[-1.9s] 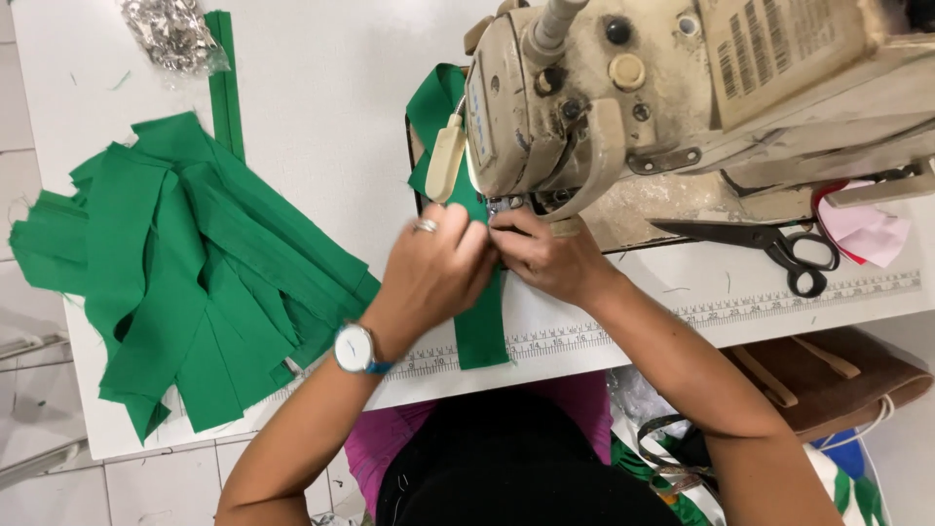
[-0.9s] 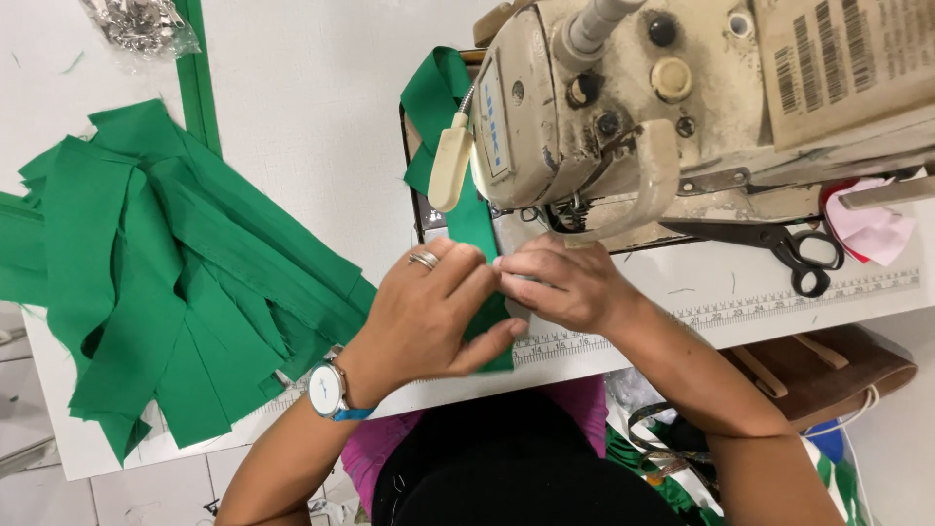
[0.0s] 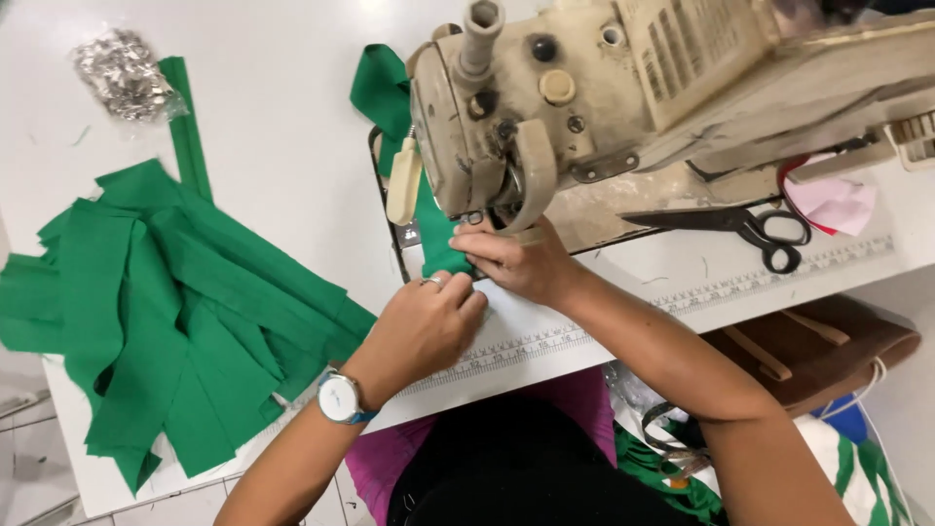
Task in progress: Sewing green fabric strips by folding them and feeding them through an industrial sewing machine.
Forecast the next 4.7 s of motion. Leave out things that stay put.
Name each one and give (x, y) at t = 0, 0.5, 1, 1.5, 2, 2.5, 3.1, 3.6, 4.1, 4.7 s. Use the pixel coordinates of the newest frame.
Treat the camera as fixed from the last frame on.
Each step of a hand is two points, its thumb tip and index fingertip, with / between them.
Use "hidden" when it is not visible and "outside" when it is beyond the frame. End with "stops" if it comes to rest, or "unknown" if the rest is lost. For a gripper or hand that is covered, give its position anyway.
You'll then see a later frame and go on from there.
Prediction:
green fabric strip: (431, 219) (423, 218) (428, 215) (427, 211) (417, 187) (399, 132) (392, 104) (392, 114) stops
green fabric strip: hidden hidden hidden hidden hidden hidden hidden (299, 317) (290, 301) (494, 390)
left hand: (475, 313)/(469, 307) (468, 299)/(477, 304) (473, 301)/(468, 297) (490, 341)/(475, 320) (482, 322)/(461, 290) (467, 291)/(451, 257) (454, 253)/(441, 210) (235, 251)/(240, 237) (349, 362)/(349, 355) outside/(476, 502)
right hand: (466, 247)/(453, 247) (484, 275)/(457, 265) (476, 287)/(469, 289) (480, 325)/(503, 323) (478, 284)/(481, 290) (475, 271)/(463, 256) (488, 248)/(464, 219) (507, 234)/(492, 218) (494, 256)/(484, 244) (528, 312)/(547, 237)

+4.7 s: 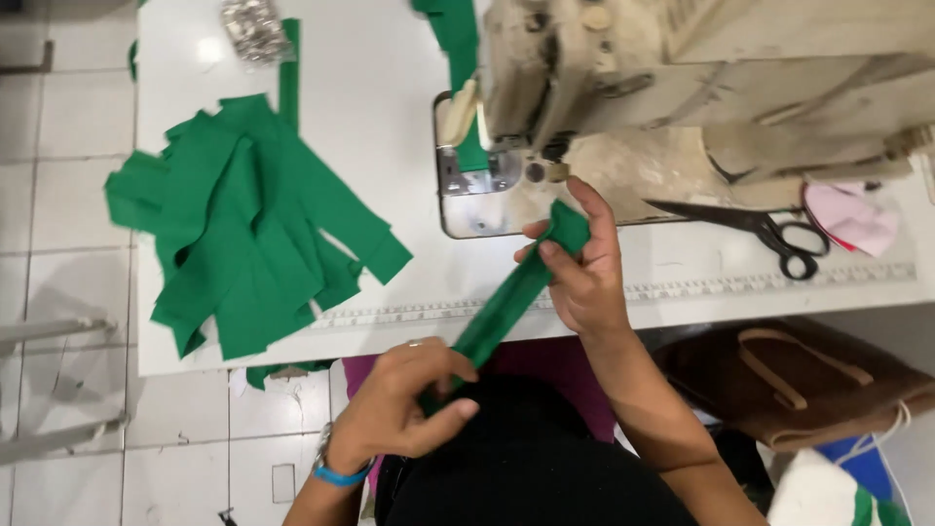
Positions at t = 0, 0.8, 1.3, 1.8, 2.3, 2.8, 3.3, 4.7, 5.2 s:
green fabric strip: (462, 58) (462, 58) (462, 58) (462, 58) (462, 58) (462, 58) (459, 79) (460, 70) (460, 70)
green fabric strip: (504, 307) (503, 316) (513, 316) (507, 307) (500, 302) (506, 316) (528, 320) (529, 299) (529, 303)
left hand: (473, 402)/(474, 382) (479, 350)/(476, 343) (489, 305)/(496, 302) (442, 296)/(468, 304) (453, 286)/(464, 268) (465, 310)/(470, 289) (473, 189)/(473, 160) (503, 280)/(513, 274) (478, 281)/(504, 271)
right hand: (545, 244)/(571, 187) (525, 311)/(510, 263) (538, 310)/(540, 312) (534, 296)/(529, 296) (524, 305)/(521, 282) (518, 311)/(516, 297) (518, 309)/(511, 302) (537, 295)/(532, 282) (536, 292)/(533, 278)

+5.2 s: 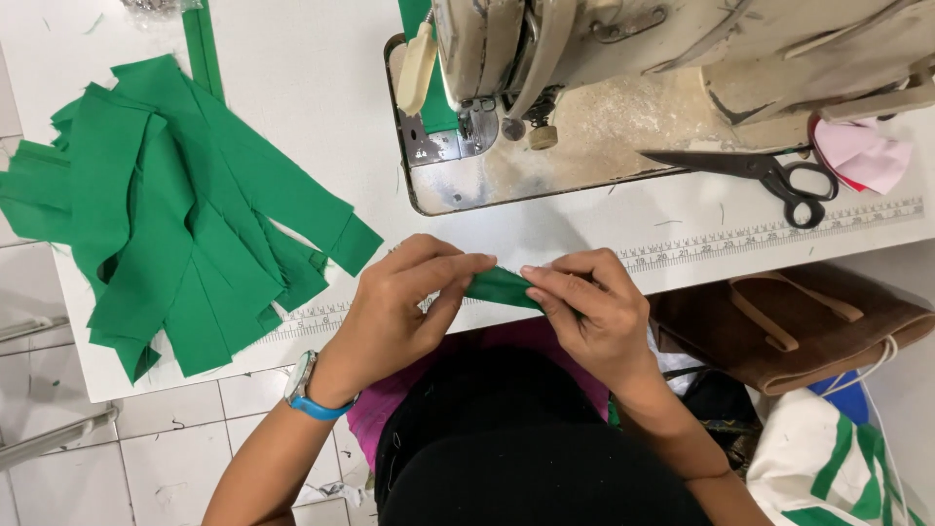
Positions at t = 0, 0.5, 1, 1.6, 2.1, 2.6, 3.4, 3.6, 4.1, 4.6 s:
green fabric strip: (523, 292) (495, 313) (471, 267) (471, 261) (473, 243) stops
left hand: (463, 276)/(493, 264) (447, 281)/(455, 277) (453, 186)/(445, 185) (466, 211)/(462, 193) (479, 167)/(471, 144) (481, 163)/(468, 136) (480, 177)/(476, 142) stops
right hand: (530, 280)/(526, 265) (491, 303)/(484, 299) (475, 260)/(477, 227) (496, 226)/(479, 213) (515, 146)/(473, 133) (507, 132)/(487, 133) (527, 138)/(487, 129) stops

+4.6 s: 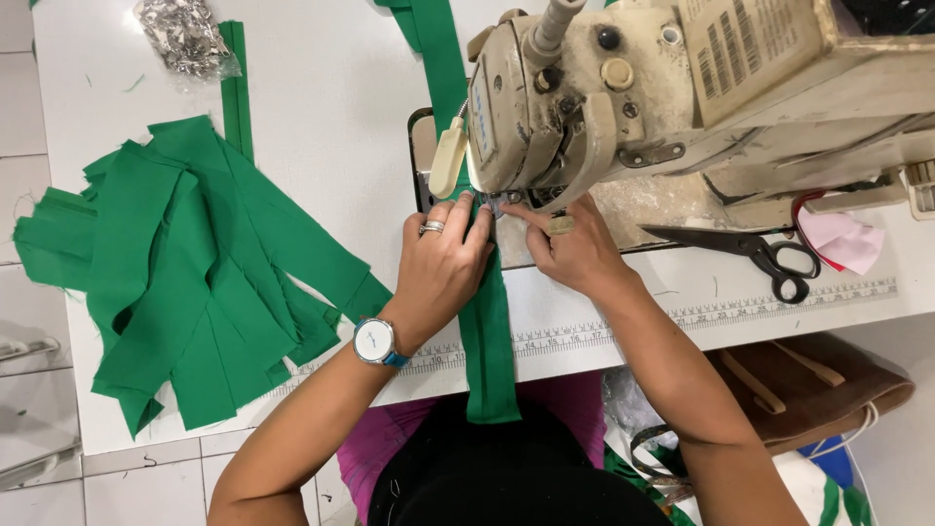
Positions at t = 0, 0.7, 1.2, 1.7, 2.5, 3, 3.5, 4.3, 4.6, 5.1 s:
green fabric strip: (484, 304) (482, 298) (489, 290) (484, 266) (468, 268) (467, 276) (464, 273) (470, 256) (472, 251) (471, 224)
left hand: (486, 243)/(488, 209) (494, 308)/(478, 309) (509, 294)/(500, 248) (501, 265)/(495, 214) (469, 355)/(480, 350) (459, 345)/(454, 354) (471, 344)/(458, 357) (486, 322)/(502, 307) (490, 325)/(505, 311) (488, 296)/(503, 277)
right hand: (541, 219)/(500, 206) (503, 261)/(484, 265) (492, 279)/(501, 284) (490, 247)/(490, 251) (497, 277)/(470, 266) (463, 349)/(460, 345) (471, 346)/(468, 347) (498, 374)/(502, 379) (497, 357)/(504, 364) (492, 314)/(500, 321)

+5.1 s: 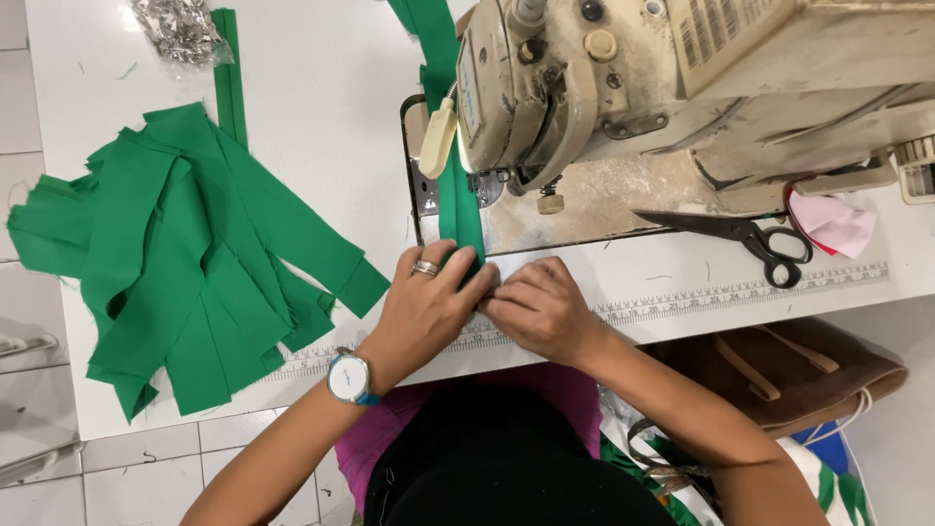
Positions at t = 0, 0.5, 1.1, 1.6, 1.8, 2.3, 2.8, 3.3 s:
green fabric strip: (460, 212) (462, 195) (460, 198) (455, 177) (453, 165) (454, 184) (455, 183) (449, 145)
left hand: (478, 284)/(492, 265) (499, 258)/(495, 253) (478, 307)/(493, 256) (477, 253)/(480, 225) (478, 211)/(477, 214) (479, 256)/(476, 246) (461, 276)/(468, 248) (451, 255)/(466, 218)
right hand: (482, 301)/(490, 309) (494, 280)/(501, 291) (494, 287)/(495, 286) (484, 256)/(488, 256) (490, 247)/(488, 244) (490, 262)/(490, 264) (491, 266)/(486, 256) (493, 246)/(475, 219)

